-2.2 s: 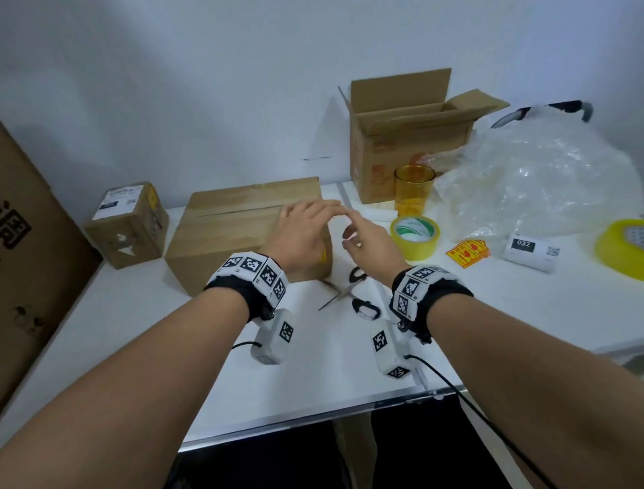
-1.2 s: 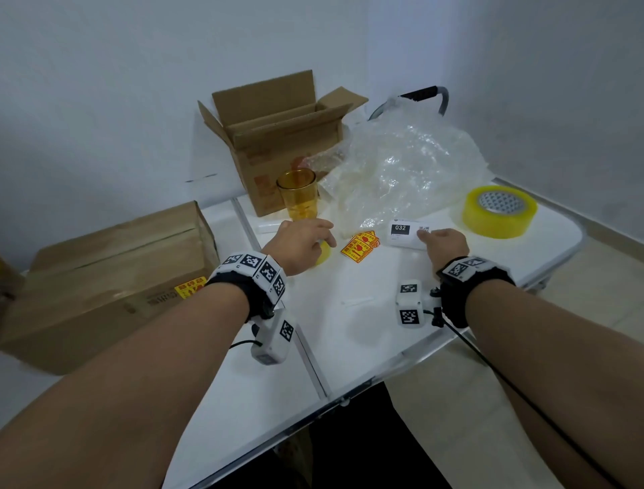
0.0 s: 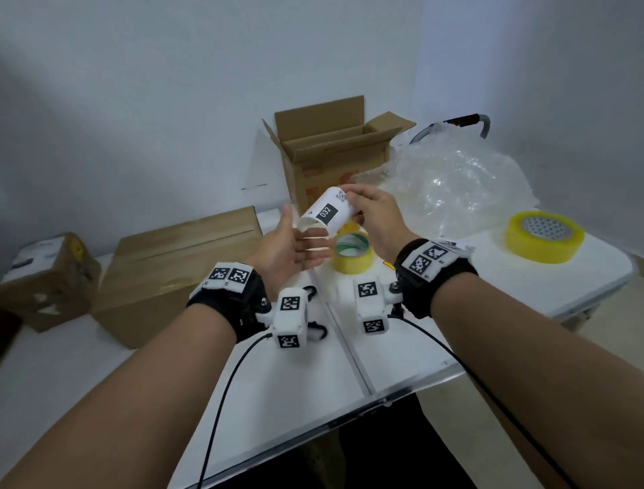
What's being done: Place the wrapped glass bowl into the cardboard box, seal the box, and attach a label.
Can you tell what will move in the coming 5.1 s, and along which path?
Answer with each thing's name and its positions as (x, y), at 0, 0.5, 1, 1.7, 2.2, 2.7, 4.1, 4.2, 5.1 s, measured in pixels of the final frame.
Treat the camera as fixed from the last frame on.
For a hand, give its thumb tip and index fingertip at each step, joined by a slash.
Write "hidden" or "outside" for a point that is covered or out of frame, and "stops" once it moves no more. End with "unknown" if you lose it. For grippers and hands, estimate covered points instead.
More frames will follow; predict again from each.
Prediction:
white shipping label: (329, 211) (240, 265) (246, 266) (245, 276) (238, 278) (228, 268) (228, 265) (228, 265) (233, 262)
left hand: (287, 203)/(325, 234) (234, 252)/(230, 247) (228, 266)/(230, 265) (223, 276)/(231, 275) (222, 272)/(227, 273) (226, 265)/(232, 265) (225, 262)/(233, 259) (226, 261)/(234, 260) (230, 258)/(236, 261)
right hand: (349, 197)/(340, 192) (254, 242)/(255, 247) (248, 233)/(248, 236) (248, 235)/(252, 244) (239, 249)/(236, 246) (234, 257)/(232, 258) (234, 251)/(232, 254) (234, 251)/(232, 254) (241, 242)/(240, 250)

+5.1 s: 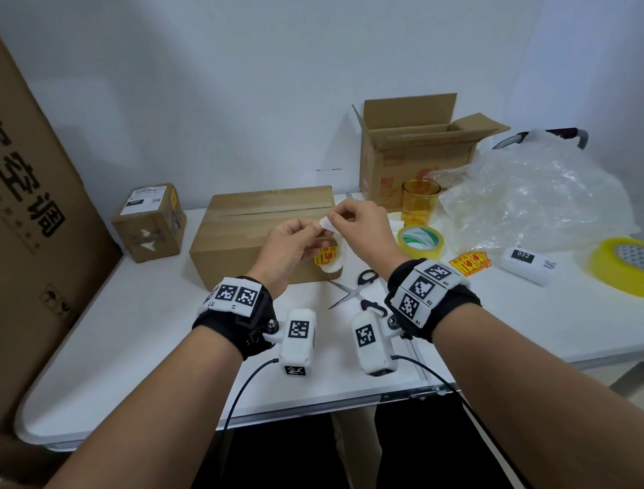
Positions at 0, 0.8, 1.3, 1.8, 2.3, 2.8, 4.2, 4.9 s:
white shipping label: (329, 226) (342, 220) (452, 208) (474, 211) (402, 211) (337, 198) (265, 201) (268, 210)
white label backing paper: hidden (309, 218) (347, 202) (403, 263) hidden hidden hidden hidden
left hand: (321, 224)/(324, 228) (310, 226)/(305, 226) (337, 213)/(340, 209) (387, 269)/(414, 256) (366, 224)/(412, 202) (321, 196)/(318, 197) (238, 207)/(243, 196) (242, 216)/(245, 202)
right hand: (332, 212)/(329, 219) (355, 211)/(358, 217) (459, 230)/(452, 231) (486, 232)/(483, 228) (413, 203)/(412, 206) (362, 205)/(355, 183) (294, 199)/(285, 190) (297, 210)/(287, 202)

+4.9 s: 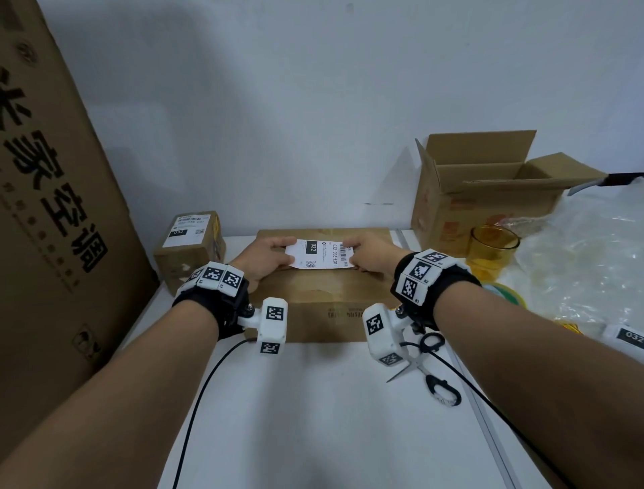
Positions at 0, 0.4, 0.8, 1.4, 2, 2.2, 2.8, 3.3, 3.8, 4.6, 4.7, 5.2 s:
left hand: (293, 261)/(295, 242) (292, 261)/(295, 244) (292, 262)/(295, 245) (294, 260)/(296, 245) (294, 261)/(297, 245) (294, 261)/(297, 244) (293, 260)/(296, 246) (290, 258)/(295, 245) (257, 254)/(263, 240) (258, 269)/(258, 254) (258, 267)/(259, 254) (293, 267)/(288, 247)
right hand: (354, 257)/(341, 245) (353, 260)/(344, 249) (353, 257)/(350, 248) (346, 257)/(331, 252) (314, 275)/(342, 248) (307, 292)/(338, 260) (311, 263)/(333, 245) (283, 267)/(310, 245) (270, 272)/(304, 245) (259, 290)/(279, 260) (268, 291)/(285, 261) (340, 287)/(373, 256)

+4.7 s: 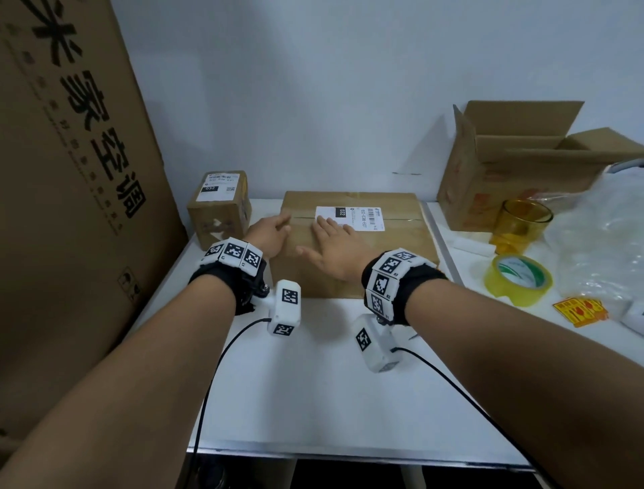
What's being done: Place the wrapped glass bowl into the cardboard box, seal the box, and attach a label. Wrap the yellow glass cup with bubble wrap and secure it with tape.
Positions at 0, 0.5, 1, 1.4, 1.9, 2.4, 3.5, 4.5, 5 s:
sealed flat cardboard box: (354, 245) (354, 245) (352, 243) (323, 213) (301, 200) (302, 206) stops
clear bubble wrap sheet: (602, 242) (602, 242) (602, 242) (602, 242) (602, 242) (602, 242) outside outside (579, 99)
left hand: (289, 225)/(289, 213) (324, 226)/(319, 207) (350, 263)/(348, 221) (324, 232)/(327, 209) (297, 216)/(306, 192) (364, 221)/(382, 205) (521, 217)/(536, 222) (612, 171)/(579, 159) (411, 153)/(411, 148)
right hand: (300, 247)/(316, 220) (370, 248)/(403, 221) (379, 259)/(412, 228) (362, 226)/(378, 203) (347, 213)/(356, 191) (435, 220)/(430, 209) (626, 267)/outside outside (494, 168)/(496, 160)

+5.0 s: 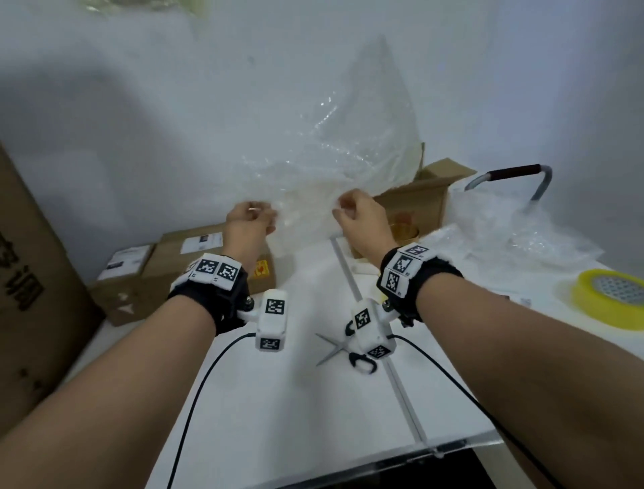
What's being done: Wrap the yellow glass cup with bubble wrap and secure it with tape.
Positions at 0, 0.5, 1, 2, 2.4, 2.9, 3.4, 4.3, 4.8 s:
clear bubble wrap sheet: (337, 161) (239, 212) (276, 231) (257, 256) (289, 283) (292, 246) (259, 238) (286, 231) (261, 201)
left hand: (272, 207)/(270, 204) (173, 283)/(175, 262) (177, 287)/(181, 268) (241, 228)/(260, 207) (253, 300)/(273, 296) (237, 216)/(233, 205) (185, 233)/(192, 232) (278, 259)/(272, 225) (223, 235)/(229, 235)
right hand: (335, 208)/(338, 202) (307, 192)/(293, 222) (298, 237)/(298, 223) (296, 185)/(281, 219) (309, 276)/(304, 267) (353, 259)/(340, 260) (322, 221)/(331, 226) (303, 233)/(304, 233) (374, 243)/(369, 229)

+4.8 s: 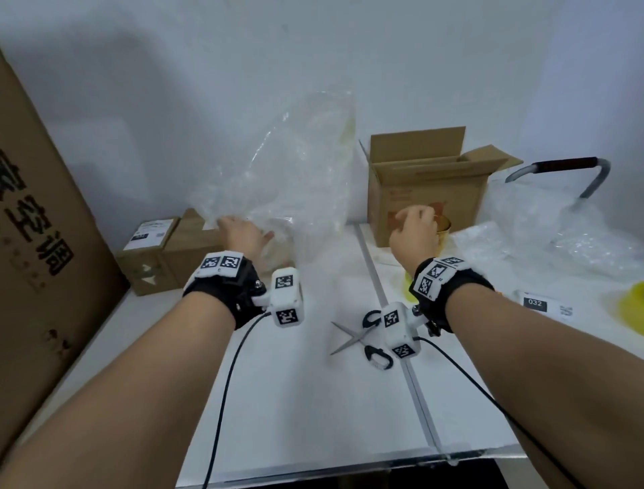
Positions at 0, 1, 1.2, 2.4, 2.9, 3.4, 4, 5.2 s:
clear bubble wrap sheet: (287, 181) (324, 238) (332, 229) (320, 233) (315, 320) (306, 342) (302, 352) (303, 285)
yellow glass cup: (440, 231) (415, 230) (412, 198) (350, 231) (319, 290) (304, 309) (299, 327) (297, 290)
left hand: (247, 214)/(252, 215) (321, 221)/(311, 229) (300, 193)/(301, 211) (320, 204)/(331, 216) (296, 233)/(308, 246) (301, 259)/(318, 229) (298, 279)/(310, 265) (270, 273)/(306, 301)
right hand: (403, 234)/(399, 218) (428, 219)/(424, 218) (439, 187)/(428, 184) (368, 218)/(364, 217) (347, 279)/(333, 282) (312, 241)/(308, 282) (299, 270)/(297, 286) (339, 267)/(325, 267)

